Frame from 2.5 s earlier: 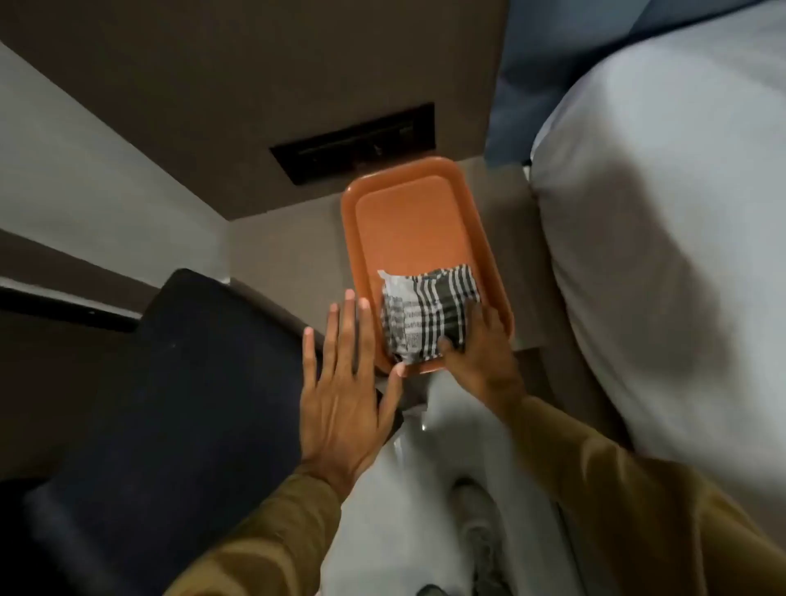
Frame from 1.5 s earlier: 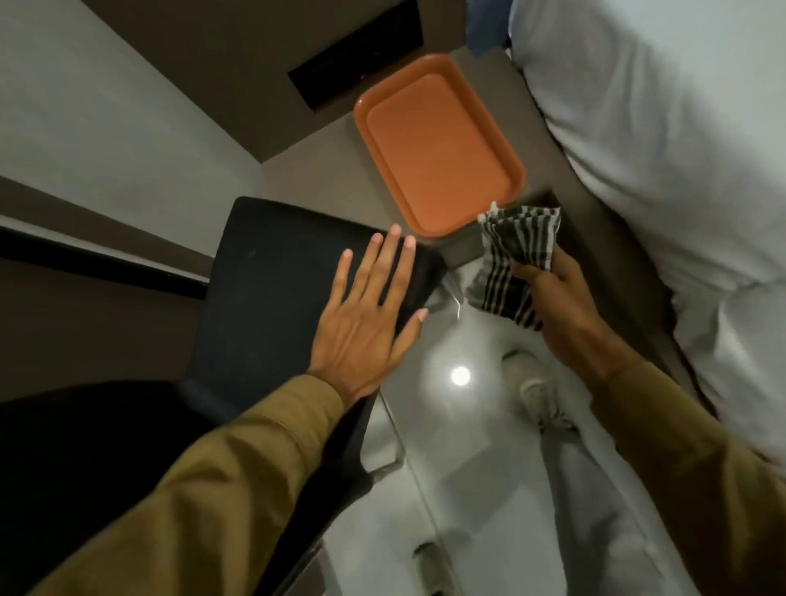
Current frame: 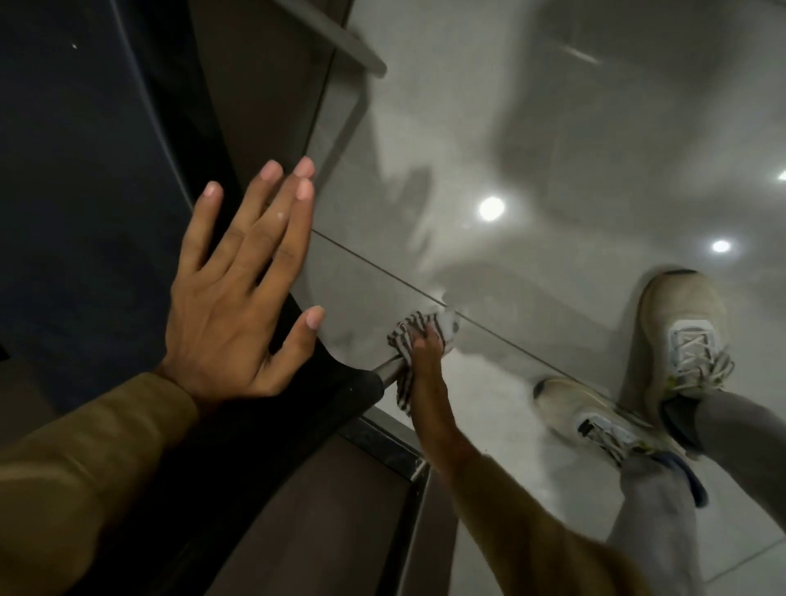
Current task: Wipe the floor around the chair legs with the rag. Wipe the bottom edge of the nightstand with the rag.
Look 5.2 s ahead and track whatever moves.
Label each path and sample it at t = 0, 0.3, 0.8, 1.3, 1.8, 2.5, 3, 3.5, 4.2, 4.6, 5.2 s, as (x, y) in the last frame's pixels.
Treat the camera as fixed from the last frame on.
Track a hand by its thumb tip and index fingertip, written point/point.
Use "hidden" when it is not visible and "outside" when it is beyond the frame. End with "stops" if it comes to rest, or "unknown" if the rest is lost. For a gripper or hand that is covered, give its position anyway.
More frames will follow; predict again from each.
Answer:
black and white checkered rag: (418, 344) (400, 354) (397, 350) (392, 369) (386, 354) (391, 354) (391, 355) (406, 330) (450, 37) outside outside
left hand: (320, 288)/(295, 175) (321, 292)/(301, 179) (319, 290)/(303, 178) (321, 290)/(302, 176) (322, 289)/(298, 175) (322, 293)/(306, 183) (319, 292)/(296, 179) (310, 285)/(297, 174) outside outside outside
right hand: (417, 337)/(422, 311) (403, 367)/(401, 326) (396, 368)/(380, 337) (391, 378)/(389, 337) (387, 350)/(389, 323) (391, 349)/(401, 316) (387, 363)/(394, 322) (404, 334)/(399, 314) (479, 11)/(441, 75) outside outside

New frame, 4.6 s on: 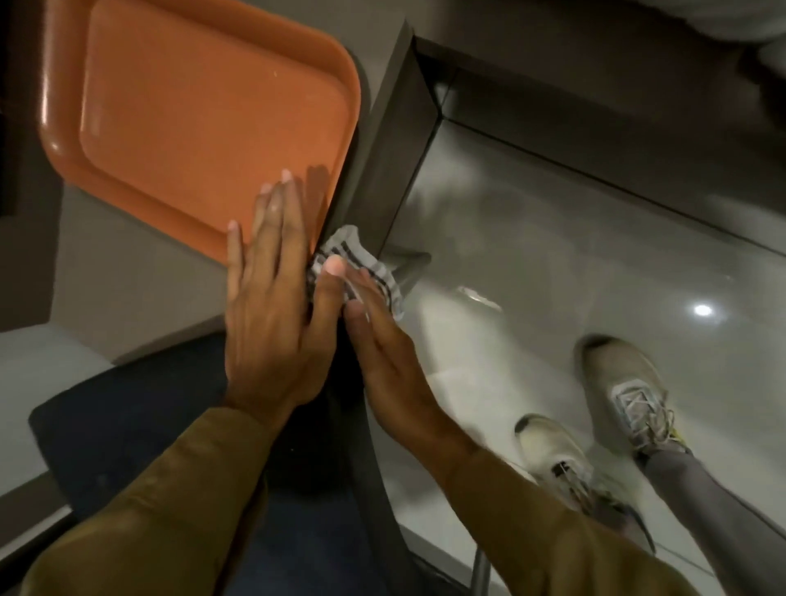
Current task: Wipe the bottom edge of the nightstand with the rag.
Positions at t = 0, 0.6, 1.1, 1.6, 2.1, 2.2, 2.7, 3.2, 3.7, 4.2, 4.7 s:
black and white checkered rag: (357, 273) (360, 276) (367, 268) (388, 264) (399, 259) (389, 266) (395, 254) (403, 254) (387, 263) (366, 264) (373, 267)
left hand: (322, 254)/(283, 179) (331, 253)/(289, 179) (332, 256)/(298, 179) (328, 247)/(289, 171) (329, 249)/(290, 173) (330, 246)/(292, 175) (330, 248)/(303, 173) (327, 248)/(298, 176) (332, 250)/(293, 174) stops
right hand: (359, 301)/(340, 264) (354, 294)/(338, 269) (371, 284)/(358, 261) (392, 247)/(382, 236) (416, 250)/(421, 242) (401, 257)/(409, 242) (407, 240)/(407, 230) (410, 254)/(420, 245) (392, 259)/(392, 245) (372, 278)/(369, 242) (357, 275)/(370, 245)

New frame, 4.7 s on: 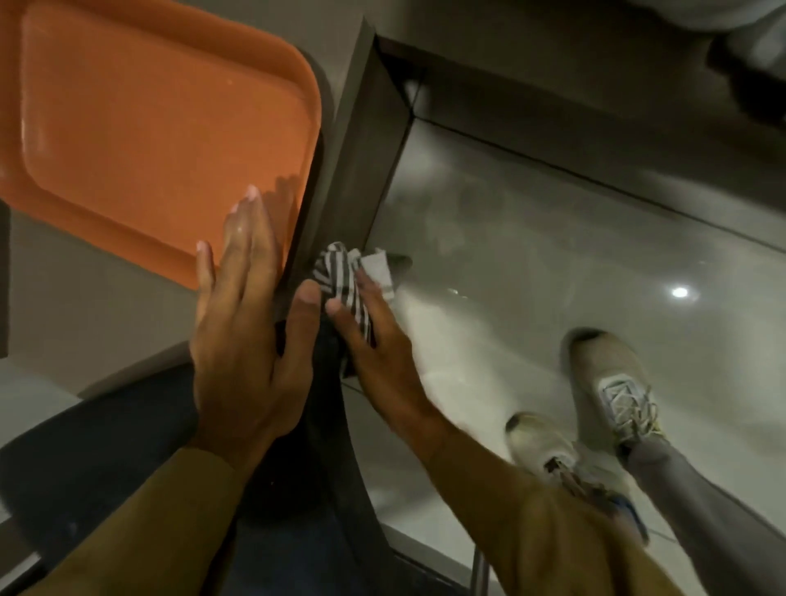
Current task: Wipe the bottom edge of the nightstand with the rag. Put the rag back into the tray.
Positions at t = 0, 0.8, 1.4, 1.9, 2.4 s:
black and white checkered rag: (350, 283) outside (196, 198) (216, 192) (217, 189)
left hand: (299, 277)/(256, 198) outside (186, 216)/(153, 231) (205, 220)/(159, 248) (256, 206)/(177, 159)
right hand: (333, 292)/(347, 258) outside (168, 73)/(198, 97) (239, 117)/(205, 109) (182, 111)/(212, 115)

